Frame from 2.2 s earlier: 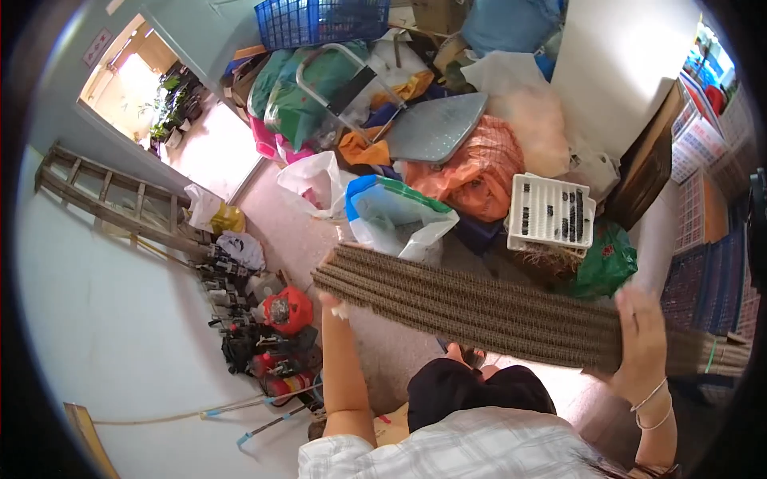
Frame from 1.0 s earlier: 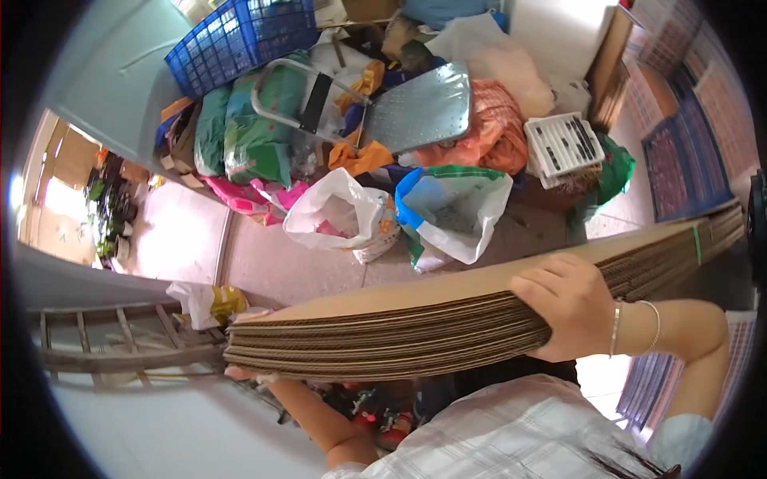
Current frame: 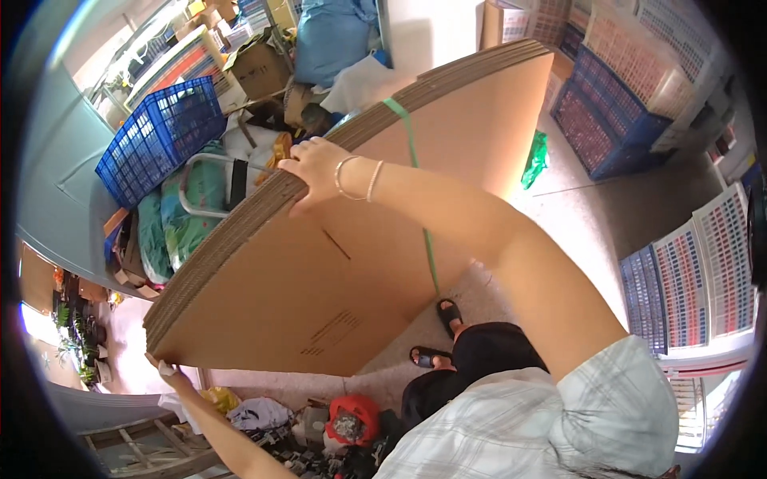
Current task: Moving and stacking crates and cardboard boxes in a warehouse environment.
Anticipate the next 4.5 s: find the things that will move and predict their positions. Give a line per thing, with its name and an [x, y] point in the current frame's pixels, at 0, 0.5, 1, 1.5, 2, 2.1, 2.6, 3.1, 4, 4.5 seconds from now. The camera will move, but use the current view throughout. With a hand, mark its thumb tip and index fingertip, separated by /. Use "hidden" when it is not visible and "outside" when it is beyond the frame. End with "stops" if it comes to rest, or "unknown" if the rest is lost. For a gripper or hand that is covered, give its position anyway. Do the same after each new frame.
large strapped bundle of flat cardboard: [378, 245] [382, 213] [379, 199] [375, 192] [365, 194] [366, 187] [375, 186] [414, 176] [417, 176] [438, 188]
left hand: [160, 357]/[148, 349] [240, 394]/[222, 388] [370, 439]/[366, 442] [373, 402]/[368, 404] [384, 375]/[376, 379] [386, 370]/[379, 375] [390, 363]/[389, 362] [416, 247]/[419, 250] [434, 172]/[438, 174] [451, 170]/[450, 175]
right hand: [298, 209]/[286, 162] [296, 185]/[283, 146] [328, 141]/[318, 109] [345, 123]/[330, 92] [359, 116]/[341, 84] [363, 114]/[338, 82] [441, 194]/[437, 172] [582, 294]/[590, 289] [603, 338]/[609, 334] [597, 338]/[601, 334]

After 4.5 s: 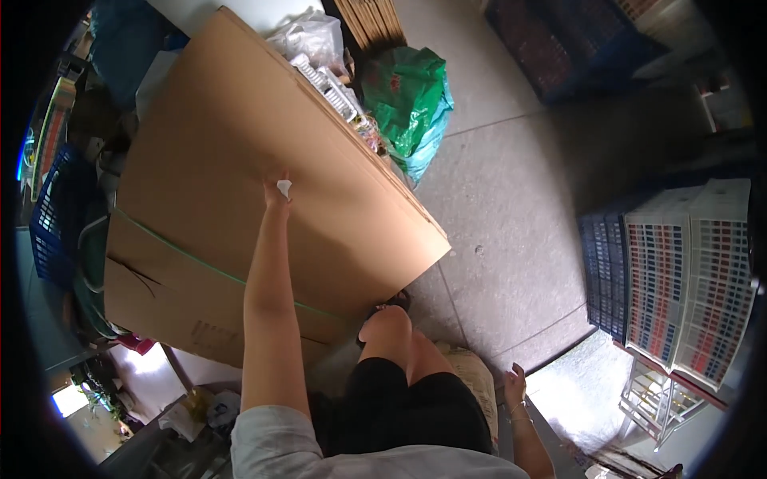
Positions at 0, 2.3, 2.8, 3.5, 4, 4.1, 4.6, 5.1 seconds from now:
large strapped bundle of flat cardboard: [246, 216] [314, 87] [308, 111] [291, 95] [280, 67] [284, 56] outside outside
left hand: [264, 176]/[272, 174] [324, 91]/[282, 67] [312, 101]/[313, 94] [302, 112]/[303, 94] [303, 111]/[310, 88] [312, 110]/[315, 79] outside outside
right hand: [505, 372]/[515, 363] [364, 179]/[370, 154] [365, 194]/[369, 170] [351, 170]/[357, 146] [389, 149]/[385, 124] [425, 114]/[424, 100] [549, 52]/[552, 49] outside

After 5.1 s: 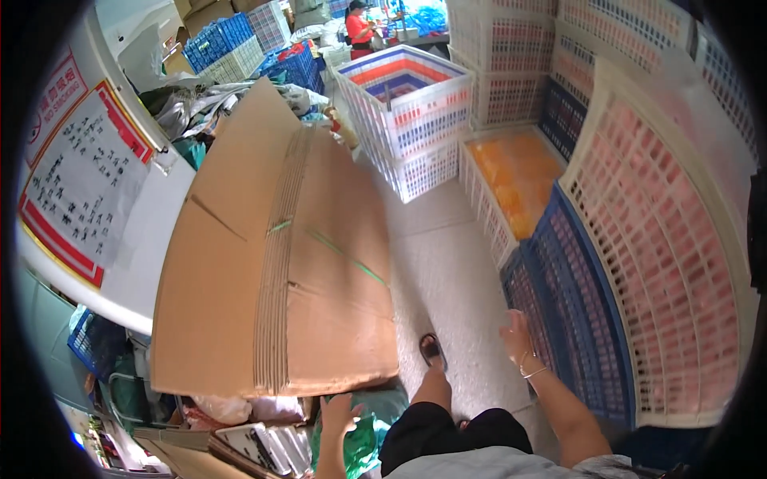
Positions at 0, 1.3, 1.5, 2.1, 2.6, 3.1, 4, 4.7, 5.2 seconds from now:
worn strapped bundle of flat cardboard: [326, 263] [326, 263] [326, 263] [326, 263] [326, 263] [326, 263] [350, 296] [359, 295] [358, 304]
stack of white crates with striped lining: [405, 117] [405, 86] [406, 89] [390, 100] [392, 103] [381, 112] stops
left hand: [363, 407]/[349, 394] [412, 119]/[409, 114] [410, 119]/[405, 116] [357, 129]/[356, 121] [375, 130]/[373, 125] [308, 183]/[288, 182] [305, 226]/[288, 232] [311, 226]/[294, 235] [318, 232]/[309, 231]
right hand: [503, 323]/[511, 311] [440, 103]/[440, 94] [433, 103]/[432, 100] [392, 117]/[393, 117] [419, 118]/[419, 118] [398, 113]/[393, 99] [343, 187]/[316, 181] [343, 188]/[321, 184] [343, 188]/[320, 188]

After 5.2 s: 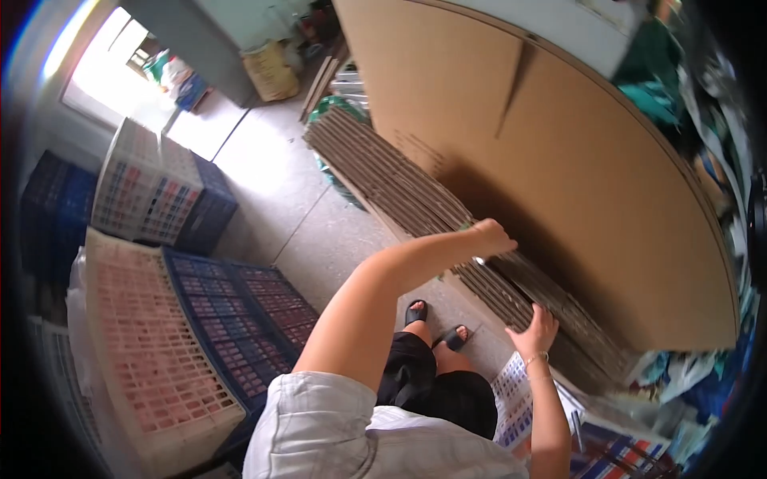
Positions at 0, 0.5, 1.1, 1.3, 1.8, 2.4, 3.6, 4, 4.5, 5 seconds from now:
worn strapped bundle of flat cardboard: [461, 245] [419, 233] [348, 252] [348, 255] [306, 241] [247, 217] [249, 202] [226, 175] [165, 169] [142, 173]
left hand: [488, 256]/[503, 248] [460, 255]/[473, 249] [385, 257]/[403, 243] [381, 260]/[398, 241] [349, 258]/[367, 226] [274, 217]/[288, 208] [260, 204]/[268, 213] [235, 177]/[243, 188] [173, 169]/[175, 177] [142, 183]/[144, 189]
right hand: [511, 330]/[535, 305] [496, 327]/[513, 311] [446, 342]/[465, 319] [453, 337]/[462, 312] [397, 319]/[403, 289] [269, 257]/[266, 223] [307, 260]/[303, 219] [282, 214]/[281, 180] [203, 176]/[198, 158] [170, 171]/[168, 156]

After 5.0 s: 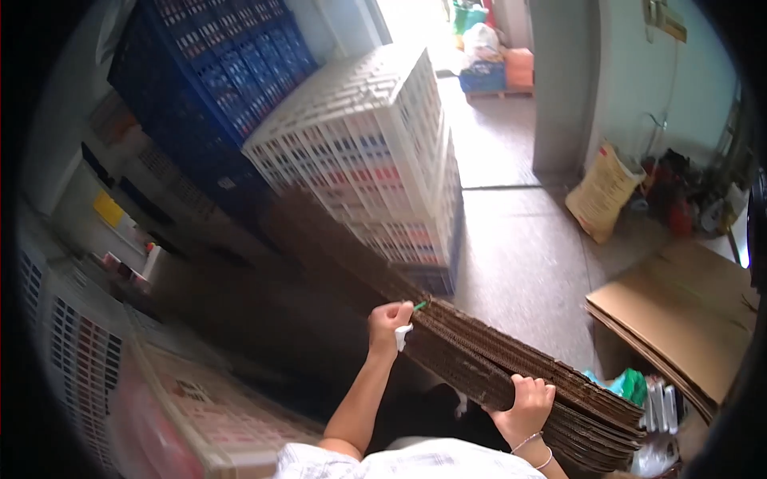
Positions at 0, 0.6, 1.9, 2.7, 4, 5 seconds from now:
worn strapped bundle of flat cardboard: [437, 335] [347, 255] [390, 263] stops
left hand: [408, 303]/[403, 322] [284, 259]/[287, 267] [424, 306]/[422, 299] [548, 273]/[549, 267] outside unknown
right hand: [488, 401]/[515, 380] [357, 278]/[354, 261] [502, 452]/[491, 455] [444, 457]/[438, 456] unknown

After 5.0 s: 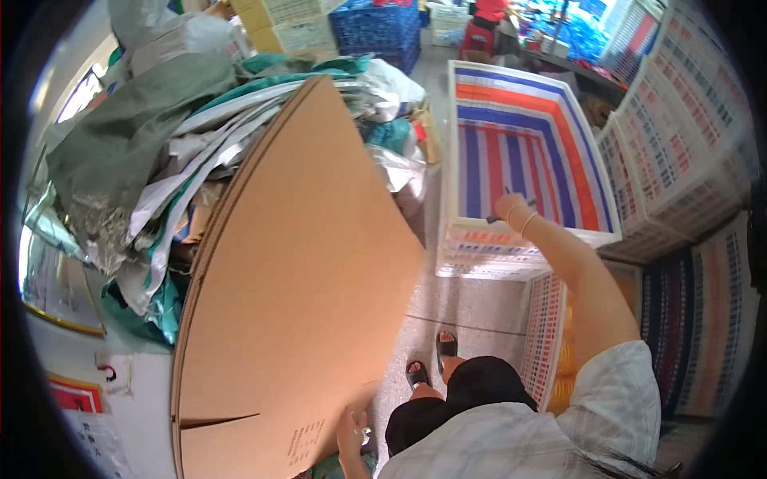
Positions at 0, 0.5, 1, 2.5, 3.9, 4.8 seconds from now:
stack of white crates with striped lining: [521, 174] [521, 174] [521, 174] [513, 198] [515, 353] [499, 456]
metal hook rod with T-handle: [508, 198] [675, 299] [578, 383] [500, 363] outside outside
left hand: [364, 414]/[350, 406] [387, 370]/[383, 355] [405, 385]/[402, 367] [370, 450]/[360, 442] outside outside
right hand: [506, 211]/[508, 211] [700, 350]/[703, 340] [599, 378]/[601, 375] [514, 367]/[518, 364] outside outside

